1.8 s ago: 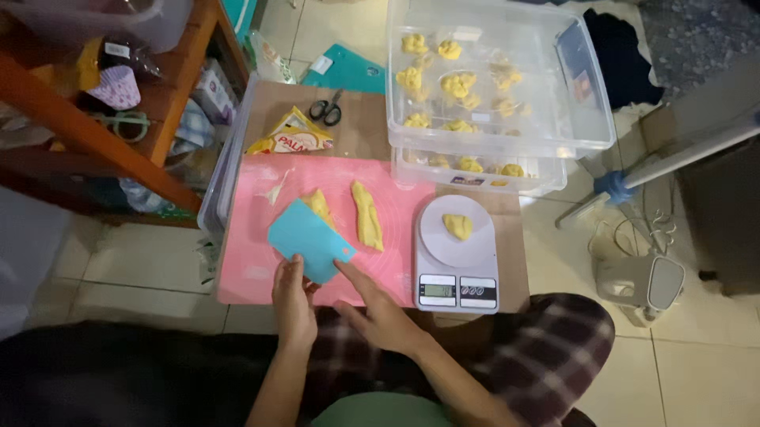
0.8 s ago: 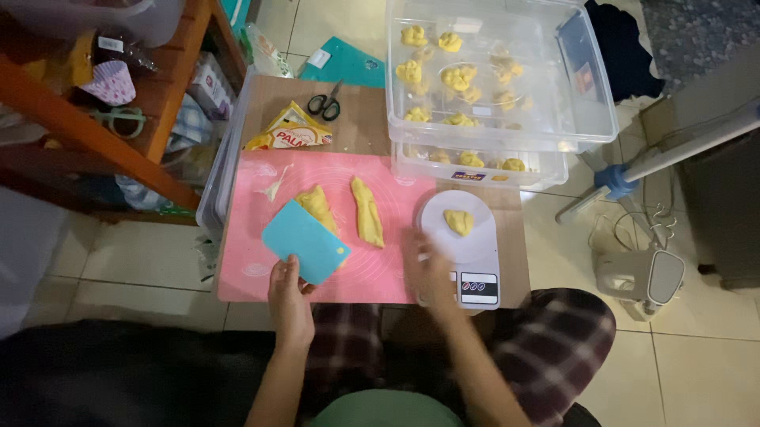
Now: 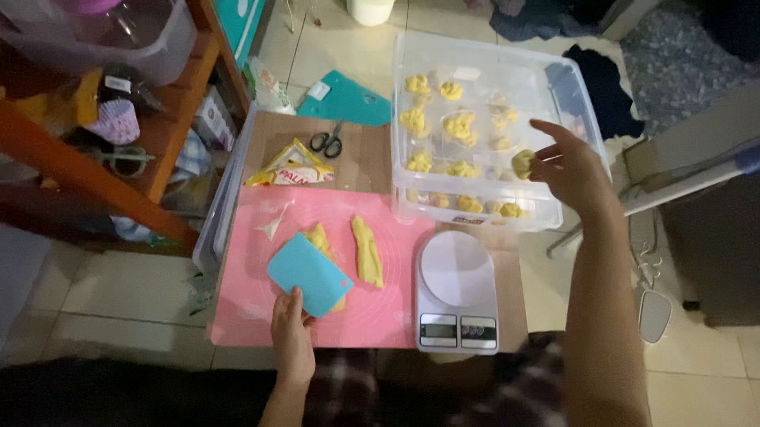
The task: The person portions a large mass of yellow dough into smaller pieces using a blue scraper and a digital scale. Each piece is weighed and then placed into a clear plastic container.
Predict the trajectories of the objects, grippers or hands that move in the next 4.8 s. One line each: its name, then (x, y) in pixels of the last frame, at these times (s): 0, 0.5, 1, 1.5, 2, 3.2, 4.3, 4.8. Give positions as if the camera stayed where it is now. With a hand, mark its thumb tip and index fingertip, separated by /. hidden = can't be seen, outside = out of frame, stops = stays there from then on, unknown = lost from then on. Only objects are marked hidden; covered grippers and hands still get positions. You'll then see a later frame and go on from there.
blue plastic dough scraper: (309, 274) (311, 274) (359, 264) (354, 258) (369, 266) (310, 281) (300, 281) (310, 283)
rounded yellow dough piece: (522, 164) (502, 171) stops
small yellow dough piece: hidden hidden hidden hidden (367, 289) (448, 263) (456, 264) (449, 263)
left hand: (293, 289)/(305, 287) (295, 289)/(305, 288) (348, 280)/(349, 279) (344, 294)/(351, 287) (350, 297)/(349, 288) (291, 295)/(298, 289) (285, 298)/(289, 292) (295, 299)/(298, 295)
right hand: (527, 169)/(528, 134) (511, 175)/(506, 172) (364, 259)/(371, 250) (373, 262)/(368, 257) (377, 265)/(374, 246) (449, 279)/(457, 248) (433, 295)/(436, 279) (451, 276)/(458, 268)

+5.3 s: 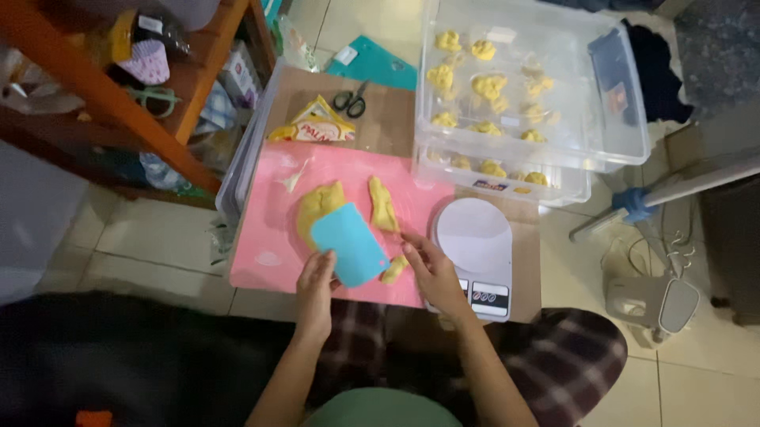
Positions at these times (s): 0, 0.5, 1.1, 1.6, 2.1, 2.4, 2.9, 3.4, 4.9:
blue plastic dough scraper: (349, 244) (394, 273) (381, 233) (328, 228) (336, 232) (341, 233) (339, 236) (332, 236) (349, 241)
small yellow dough piece: (394, 269) (382, 277) (382, 277) (413, 256) (478, 231) (478, 231) (478, 231) (478, 231) (399, 261)
left hand: (334, 252)/(336, 253) (355, 266)/(358, 256) (366, 260)/(357, 250) (315, 242)/(318, 241) (322, 243)/(323, 244) (326, 246)/(329, 245) (327, 248)/(326, 246) (318, 249)/(320, 247) (335, 250)/(332, 251)
right hand: (403, 251)/(399, 235) (399, 282)/(403, 270) (381, 239)/(394, 226) (415, 263)/(413, 257) (459, 255)/(445, 234) (366, 291)/(364, 267) (366, 274)/(363, 266) (360, 218)/(363, 202) (395, 255)/(395, 254)

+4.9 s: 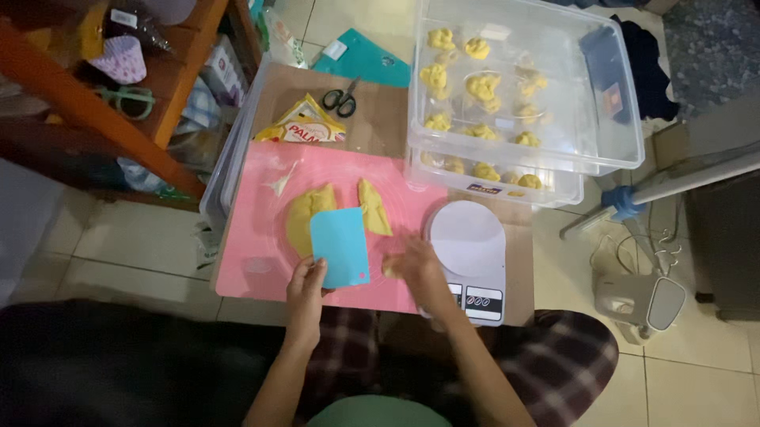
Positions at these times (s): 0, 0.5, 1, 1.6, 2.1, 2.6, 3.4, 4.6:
blue plastic dough scraper: (340, 247) (393, 263) (387, 259) (370, 233) (327, 214) (332, 219) (361, 188) (395, 232)
small yellow dough piece: (391, 267) hidden hidden (398, 275) (465, 186) (526, 99) (529, 91) (529, 91)
left hand: (325, 257)/(322, 257) (364, 281)/(364, 267) (363, 279)/(366, 271) (345, 249)/(349, 248) (309, 237)/(312, 237) (313, 238)/(318, 241) (341, 214)/(341, 208) (342, 249)/(334, 229)
right hand: (387, 261)/(387, 260) (397, 272)/(401, 255) (398, 277)/(396, 258) (396, 234)/(385, 229) (480, 195)/(468, 183) (518, 91)/(536, 85) (364, 196)/(376, 182) (402, 238)/(402, 220)

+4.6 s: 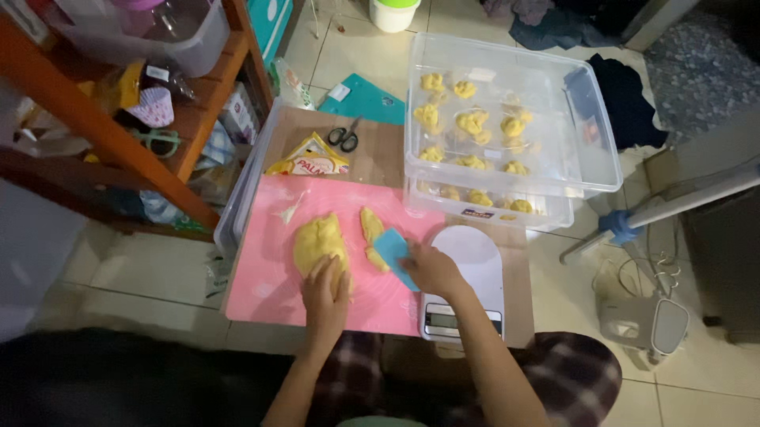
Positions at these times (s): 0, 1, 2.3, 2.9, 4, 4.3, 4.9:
blue plastic dough scraper: (397, 256) (324, 248) (338, 253) (324, 256) (336, 249) (332, 250) (338, 218)
oblong yellow dough piece: (378, 260) (464, 254) (471, 257) (471, 257) (535, 82) (504, 97) (497, 88)
left hand: (347, 273)/(339, 254) (310, 265)/(310, 266) (324, 269)/(327, 271) (313, 274)/(315, 273) (319, 265)/(322, 263) (315, 268)/(315, 263) (321, 234)/(328, 236)
right hand: (403, 261)/(403, 245) (449, 270)/(456, 249) (367, 295)/(362, 291) (363, 257)/(356, 236) (544, 74)/(540, 71) (505, 93)/(509, 89) (442, 146)/(426, 150)

